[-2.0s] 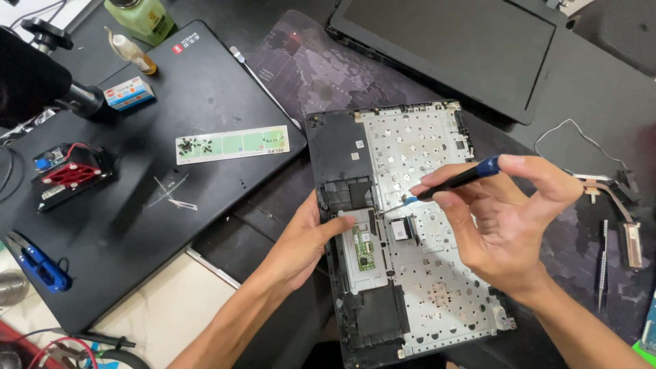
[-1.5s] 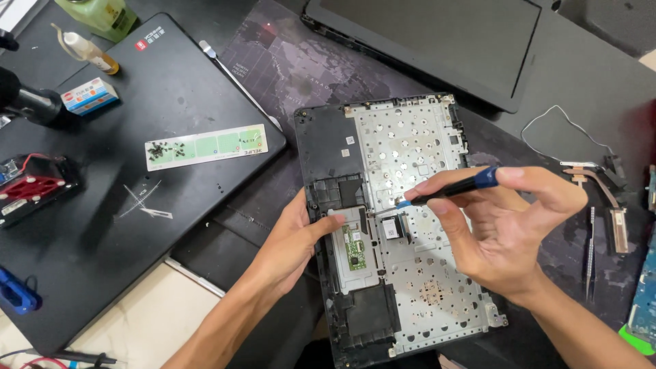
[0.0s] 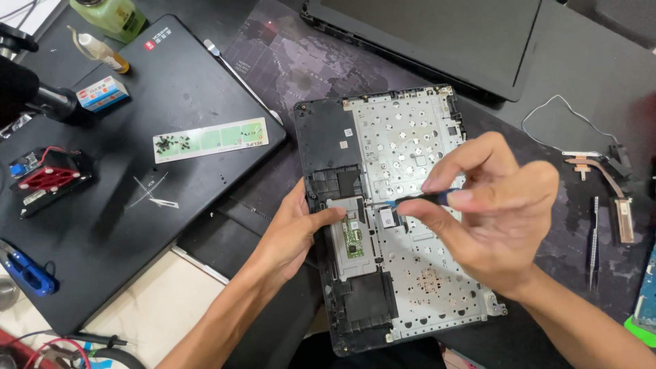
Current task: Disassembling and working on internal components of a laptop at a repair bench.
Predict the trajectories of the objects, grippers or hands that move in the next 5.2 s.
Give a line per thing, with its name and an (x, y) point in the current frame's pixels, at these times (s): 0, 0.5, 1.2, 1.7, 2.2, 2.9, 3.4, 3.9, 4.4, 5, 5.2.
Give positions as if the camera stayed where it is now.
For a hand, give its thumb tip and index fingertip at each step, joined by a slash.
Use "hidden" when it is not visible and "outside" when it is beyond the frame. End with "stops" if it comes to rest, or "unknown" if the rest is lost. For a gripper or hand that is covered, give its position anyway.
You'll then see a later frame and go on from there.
black and blue precision screwdriver: (420, 199) (416, 199) (422, 191) (427, 176) (452, 170) (348, 206) (230, 114) (276, 91) (537, 218) (450, 263) (449, 268)
laptop palmrest with metal keyboard plate: (396, 219) (399, 220) (400, 220) (399, 221) (401, 222) (387, 225) (381, 226) (379, 223) (401, 223) (399, 216) (397, 218)
left hand: (346, 212)/(344, 174) (346, 213)/(343, 173) (343, 207)/(332, 169) (346, 214)/(357, 197) (347, 218)/(354, 216) (336, 214)/(350, 207) (330, 216)/(353, 204) (333, 223)/(319, 152) (347, 224)/(340, 176) (353, 248)/(343, 180) (351, 249)/(342, 180)
right hand: (423, 212)/(459, 190) (432, 209)/(468, 181) (445, 200)/(482, 167) (446, 175)/(494, 141) (478, 164)/(544, 144) (358, 220)/(345, 197) (220, 134)/(225, 120) (297, 112)/(251, 84) (548, 213)/(538, 205) (447, 272)/(446, 252) (444, 277)/(459, 258)

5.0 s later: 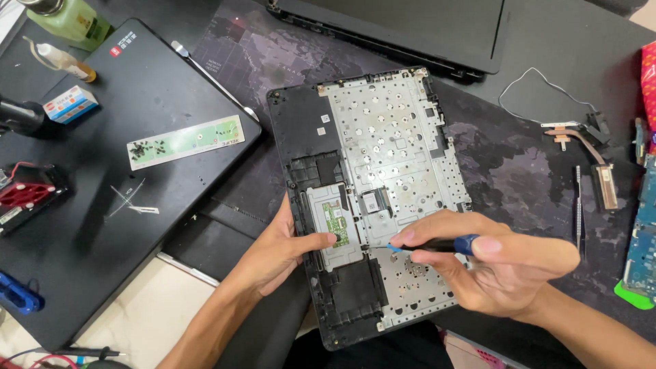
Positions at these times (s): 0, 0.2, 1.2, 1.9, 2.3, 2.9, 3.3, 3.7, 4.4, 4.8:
black and blue precision screwdriver: (425, 246) (426, 249) (426, 261) (424, 262) (437, 239) (459, 182) (366, 230) (376, 226) (233, 111) (229, 62)
laptop palmrest with metal keyboard plate: (377, 205) (375, 207) (373, 208) (372, 206) (371, 210) (375, 211) (368, 213) (363, 215) (354, 216) (352, 218)
silver touchpad module with green circuit board: (335, 224) (336, 225) (337, 225) (334, 224) (336, 226) (343, 230) (345, 231) (346, 234) (348, 226) (348, 228)
left hand: (333, 241)/(319, 174) (331, 242)/(318, 175) (331, 244)/(310, 170) (328, 242)/(303, 171) (332, 232)/(279, 163) (336, 237)/(343, 234) (327, 235)/(335, 233) (323, 231)/(334, 229) (313, 230)/(332, 208) (314, 231)/(334, 210)
right hand: (423, 255)/(420, 236) (420, 260)/(432, 240) (437, 289)/(470, 264) (431, 288)/(472, 265) (449, 246)/(498, 225) (485, 176)/(542, 135) (352, 247)/(329, 229) (362, 232)/(324, 223) (180, 145)/(170, 138) (209, 94)/(180, 76)

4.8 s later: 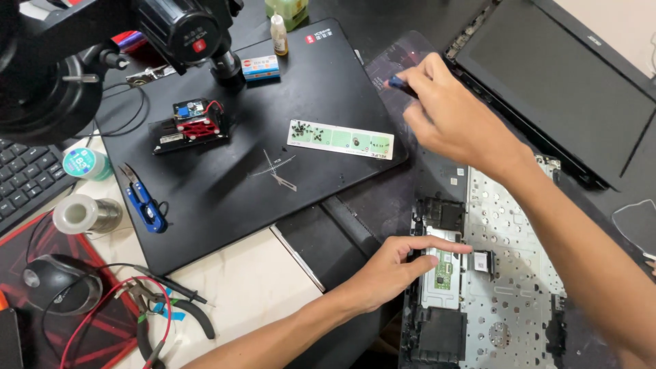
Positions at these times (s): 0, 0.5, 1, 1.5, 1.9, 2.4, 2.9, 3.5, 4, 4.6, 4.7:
black and blue precision screwdriver: (402, 86) (432, 130) stops
laptop palmrest with metal keyboard plate: (487, 266) (503, 269) (520, 273) (515, 269) (509, 276) (522, 280) (554, 305) (621, 351) (654, 360) (621, 337) (604, 329)
silver touchpad module with green circuit board: (443, 271) (444, 270) (445, 271) (469, 270) (465, 118) (423, 88) stops
left hand: (440, 261)/(468, 252) (447, 262)/(471, 244) (455, 264)/(447, 198) (444, 264)/(422, 195) (442, 255)/(436, 208) (429, 230)/(438, 230) (459, 242)/(463, 245) (520, 245)/(498, 241) (604, 294)/(583, 287) (551, 262)/(554, 255) (523, 238)/(530, 231)
right hand: (409, 111)/(394, 88) (461, 140)/(455, 109) (495, 276)/(497, 268) (508, 276)/(517, 276) (505, 107)/(490, 97) (483, 109)/(482, 83) (602, 319)/(620, 290) outside outside outside outside

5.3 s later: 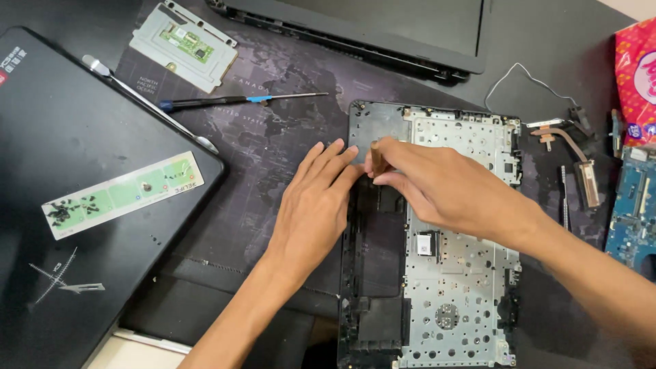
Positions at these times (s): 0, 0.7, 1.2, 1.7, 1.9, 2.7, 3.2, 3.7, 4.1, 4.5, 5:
small wooden-handled brush: (376, 162) (392, 180) (376, 178) (375, 168) (364, 168) (373, 179) (381, 165) (378, 199) (389, 165) (387, 216) (423, 169)
left hand: (342, 190)/(356, 163) (342, 190)/(358, 167) (338, 194)/(359, 165) (341, 188)/(357, 166) (342, 189)/(357, 166) (340, 187)/(357, 166) (334, 187)/(358, 166) stops
right hand: (378, 186)/(378, 165) (389, 197)/(382, 180) (381, 198)/(381, 175) (374, 198)/(379, 174) (366, 200)/(374, 180) (366, 207)/(380, 186) (373, 196)/(385, 178) (378, 211)/(374, 197) (371, 198)/(383, 186) (378, 226)/(401, 222) (397, 188)/(401, 172)

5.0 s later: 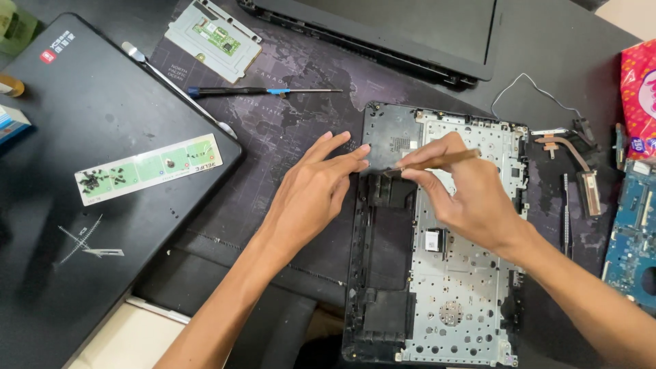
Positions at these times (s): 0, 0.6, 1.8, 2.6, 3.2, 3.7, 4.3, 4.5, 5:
small wooden-handled brush: (430, 163) (380, 144) (345, 180) (356, 182) (380, 188) (445, 174) (453, 182) (446, 190) (435, 163)
left hand: (342, 177)/(365, 151) (341, 176)/(364, 158) (339, 179)/(357, 167) (340, 179)/(366, 151) (337, 180)/(366, 160) (348, 179)/(373, 156) (349, 178)/(370, 157) (348, 179)/(366, 160) (349, 182)/(365, 162)
right hand: (405, 179)/(410, 164) (374, 172)/(376, 151) (376, 195)/(326, 174) (368, 201)/(357, 177) (383, 210)/(387, 194) (425, 191)/(435, 188) (428, 199)/(436, 192) (426, 204)/(433, 193) (415, 192)/(430, 179)

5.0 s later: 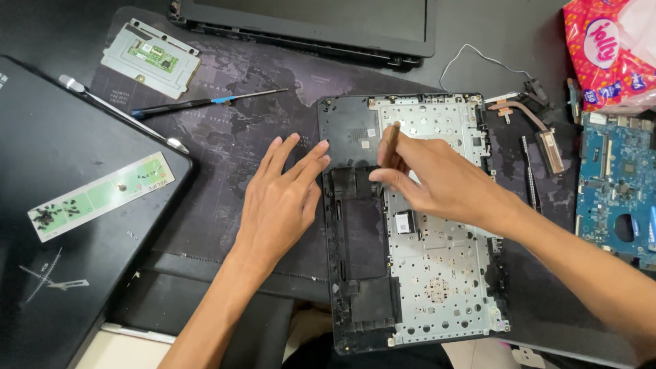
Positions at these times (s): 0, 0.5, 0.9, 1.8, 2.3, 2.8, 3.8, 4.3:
laptop palmrest with metal keyboard plate: (409, 219) (399, 201) (374, 201) stops
small wooden-handled brush: (388, 151) (413, 171) (403, 225) (331, 204) (328, 199) (329, 199) (313, 253) (311, 244)
left hand: (311, 181)/(323, 159) (322, 168)/(319, 131) (334, 174)/(315, 124) (295, 208)/(282, 172) (289, 230)/(281, 191) (288, 228)/(281, 196) (267, 213)/(282, 185) (271, 216)/(286, 189)
right hand: (374, 182)/(387, 167) (394, 197)/(388, 180) (384, 243)/(378, 232) (327, 227)/(315, 213) (326, 222)/(314, 205) (325, 223)/(316, 204) (318, 258)/(305, 249) (319, 255)/(308, 249)

